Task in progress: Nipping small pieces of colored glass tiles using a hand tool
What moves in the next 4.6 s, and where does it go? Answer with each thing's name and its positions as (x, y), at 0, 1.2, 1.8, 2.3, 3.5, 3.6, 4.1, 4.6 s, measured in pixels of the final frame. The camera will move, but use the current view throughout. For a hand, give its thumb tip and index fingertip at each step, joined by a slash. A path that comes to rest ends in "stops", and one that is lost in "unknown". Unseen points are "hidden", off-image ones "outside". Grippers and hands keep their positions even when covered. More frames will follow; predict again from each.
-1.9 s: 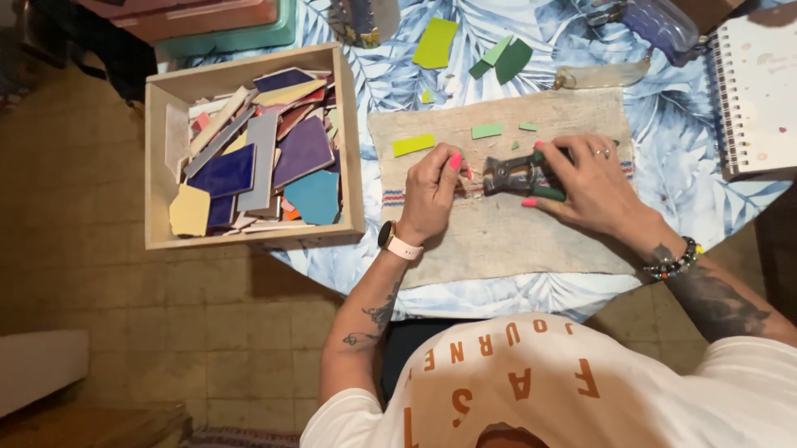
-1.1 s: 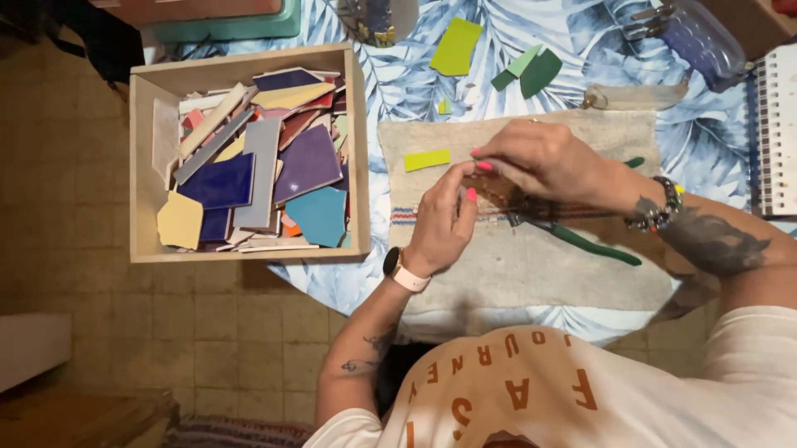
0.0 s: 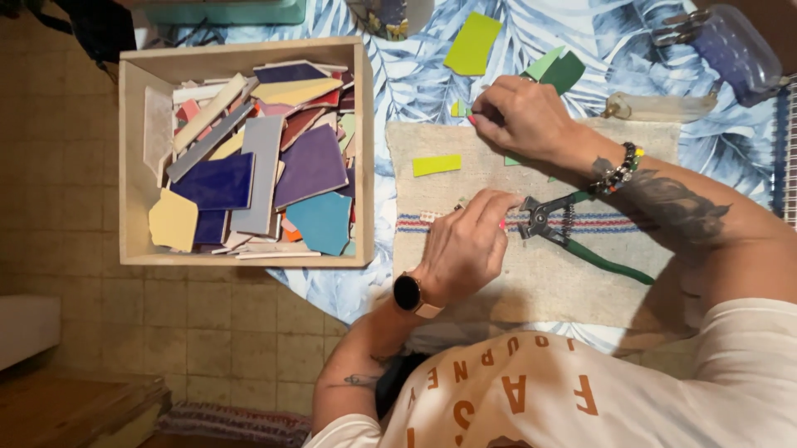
green-handled tile nippers: (568, 220) (568, 220) (568, 220) (586, 235) (720, 224) (710, 212) (666, 224) (661, 239)
narrow dark green tile strip: (524, 85) (524, 85) (524, 85) hidden (565, 224) (555, 229) (539, 258) (520, 234)
left hand: (492, 231)/(518, 197) (497, 223)/(522, 199) (521, 232)/(548, 218) (542, 83)/(513, 58) (545, 241)/(543, 235) (544, 247)/(539, 241) (554, 269)/(531, 215) (498, 230)/(484, 228)
right hand: (478, 115)/(483, 109) (477, 118)/(481, 109) (577, 255)/(607, 249) (584, 265)/(614, 264) (757, 249)/(758, 260) (722, 239)/(743, 242) (682, 254)/(656, 239) (650, 258)/(641, 203)

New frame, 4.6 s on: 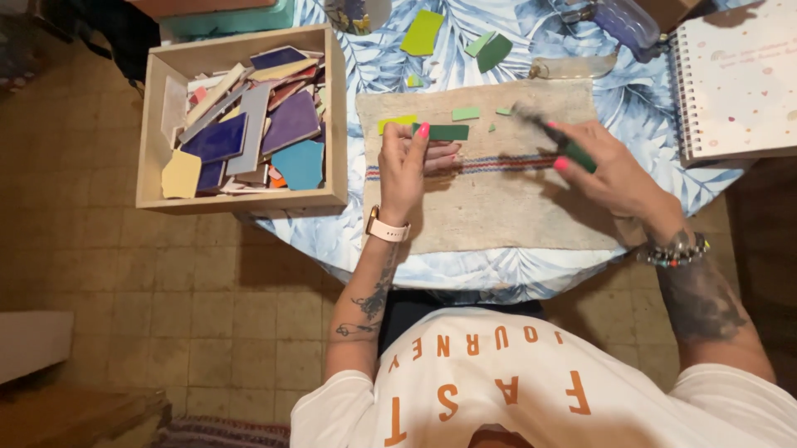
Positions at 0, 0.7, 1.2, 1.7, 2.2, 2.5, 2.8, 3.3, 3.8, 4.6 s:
green-handled tile nippers: (558, 138) (534, 156) (530, 168) stops
narrow dark green tile strip: (442, 132) (439, 109) (431, 118) (409, 117) (438, 132) (439, 134) (440, 136) stops
wide dark green tile piece: (494, 52) (494, 52) (494, 52) (470, 99) (466, 133) (465, 137) (467, 140) (469, 140) (467, 139) (550, 98)
left hand: (425, 130)/(420, 138) (418, 109)/(416, 120) (418, 119)/(410, 124) (431, 127)/(404, 110) (413, 121)/(426, 110) (409, 118)/(430, 110) (407, 118)/(432, 113) (420, 131)/(430, 115) (415, 123)/(432, 113) (444, 140)/(440, 122)
right hand: (560, 164)/(548, 122) (536, 191)/(545, 129) (480, 55)/(520, 35) (456, 105)/(475, 75) (477, 107)/(465, 104) (479, 109)/(465, 109) (480, 111)/(466, 111) (480, 117)/(467, 112) (475, 120)/(466, 114) (532, 193)/(557, 187)

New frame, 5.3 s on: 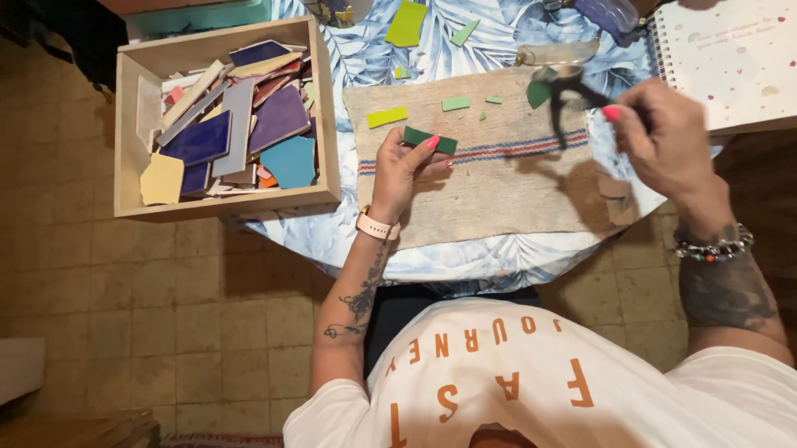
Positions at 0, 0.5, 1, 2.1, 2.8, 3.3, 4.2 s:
green-handled tile nippers: (579, 100) (517, 134) (497, 137) (490, 145) (516, 121) (523, 102) (496, 76)
narrow dark green tile strip: (430, 141) (425, 142) (435, 145) (432, 152) hidden hidden (429, 176)
left hand: (434, 141)/(423, 142) (417, 135)/(416, 141) (433, 136)/(427, 139) (410, 139)/(435, 131) (420, 168)/(423, 149) (456, 157)/(453, 93) (468, 117)/(461, 92)
right hand: (615, 102)/(616, 117) (529, 167)/(534, 149) (524, 159)/(516, 135) (518, 161)/(524, 146) (528, 148)/(536, 138) (503, 149)/(509, 120) (475, 125)/(481, 90)

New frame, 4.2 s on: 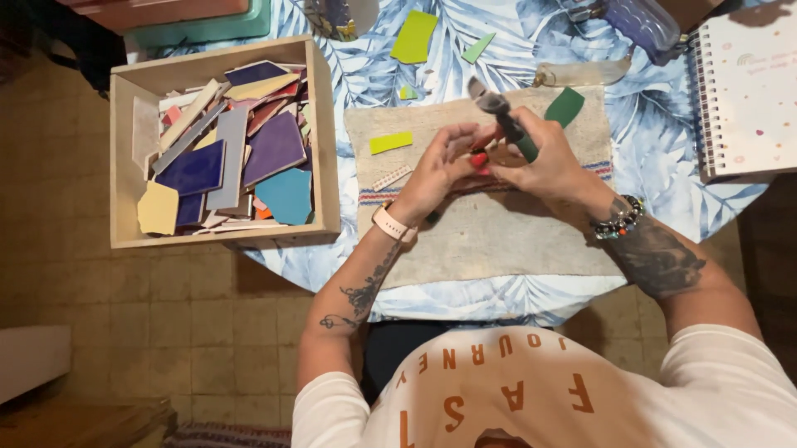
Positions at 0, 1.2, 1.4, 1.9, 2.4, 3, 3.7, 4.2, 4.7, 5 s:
green-handled tile nippers: (508, 122) (516, 117) (518, 117) (517, 119) (512, 136) (570, 115) (583, 146) stops
small dark green tile square: hidden (474, 150) (472, 149) (471, 149) (474, 172) (453, 196) (434, 228) (423, 247) stops
translucent-handled glass cutter: (583, 73) (583, 73) (583, 73) (583, 73) (583, 73) (583, 73) (583, 73) (563, 126) (541, 183) (527, 220)
left hand: (477, 156)/(471, 124) (459, 166)/(476, 144) (459, 167)/(476, 141) (463, 166)/(477, 142) (479, 177)/(474, 149) (467, 206)/(469, 189) (426, 252)/(432, 246) (428, 262)/(419, 242) (421, 278)/(400, 247) (421, 276)/(395, 242)
right hand: (484, 170)/(492, 133) (478, 162)/(500, 130) (480, 158)/(498, 128) (484, 161)/(501, 132) (478, 185)/(483, 143) (564, 147)/(587, 116) (575, 173)/(614, 130) unknown

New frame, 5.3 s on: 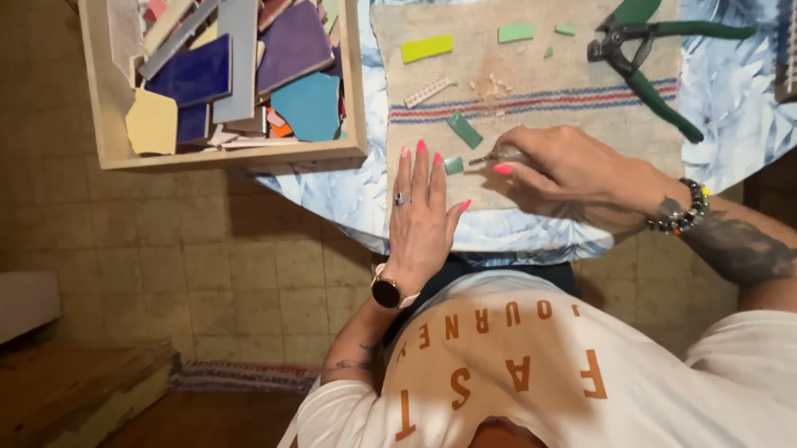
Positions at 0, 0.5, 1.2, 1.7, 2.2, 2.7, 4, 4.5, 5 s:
small dark green tile square: (453, 164) (453, 164) (453, 164) (453, 164) (453, 164) (453, 164) (462, 169) (463, 161) (483, 91)
translucent-handled glass cutter: (511, 153) (494, 159) (492, 160) (480, 162) (478, 162) (473, 162) hidden outside outside
left hand: (469, 201)/(440, 158) (484, 217)/(442, 162) (483, 222)/(441, 159) (487, 231)/(443, 163) (488, 235)/(446, 162) (488, 234)/(445, 161) (460, 178)/(453, 165) (460, 173)/(463, 155) (489, 97)/(489, 81)
right hand: (503, 170)/(497, 144) (491, 177)/(491, 153) (489, 179)/(489, 154) (486, 180)/(498, 163) (482, 181)/(494, 163) (475, 181)/(489, 162) outside unknown

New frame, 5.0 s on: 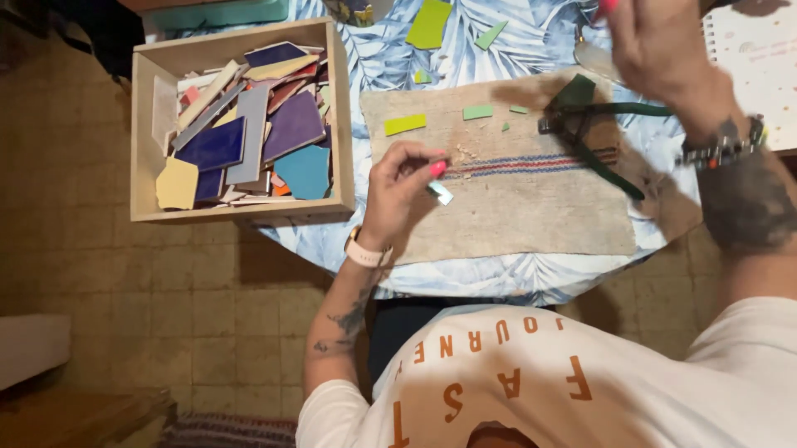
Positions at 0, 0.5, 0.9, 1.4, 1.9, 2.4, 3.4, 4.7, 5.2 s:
small dark green tile square: (438, 163) (436, 127) (446, 143) (451, 146) (454, 150) (453, 152) hidden (463, 112) (465, 119)
black-handled flat-jaw pliers: hidden (523, 122) (518, 143) (521, 145) (521, 148) (520, 151) (523, 160) hidden hidden
left hand: (440, 169)/(439, 157) (431, 136)/(429, 119) (434, 140)/(439, 131) (443, 145)/(445, 137) (448, 149)/(450, 142) (448, 151)/(451, 147) (460, 158)/(457, 177) (452, 108)/(451, 135) (458, 112)/(457, 141)
right hand: (598, 10)/(587, 20) (547, 145)/(539, 136) (540, 158)/(543, 153) (542, 158)/(541, 153) (540, 161)/(542, 160) (539, 163)/(546, 163) (554, 175)/(556, 161) unknown

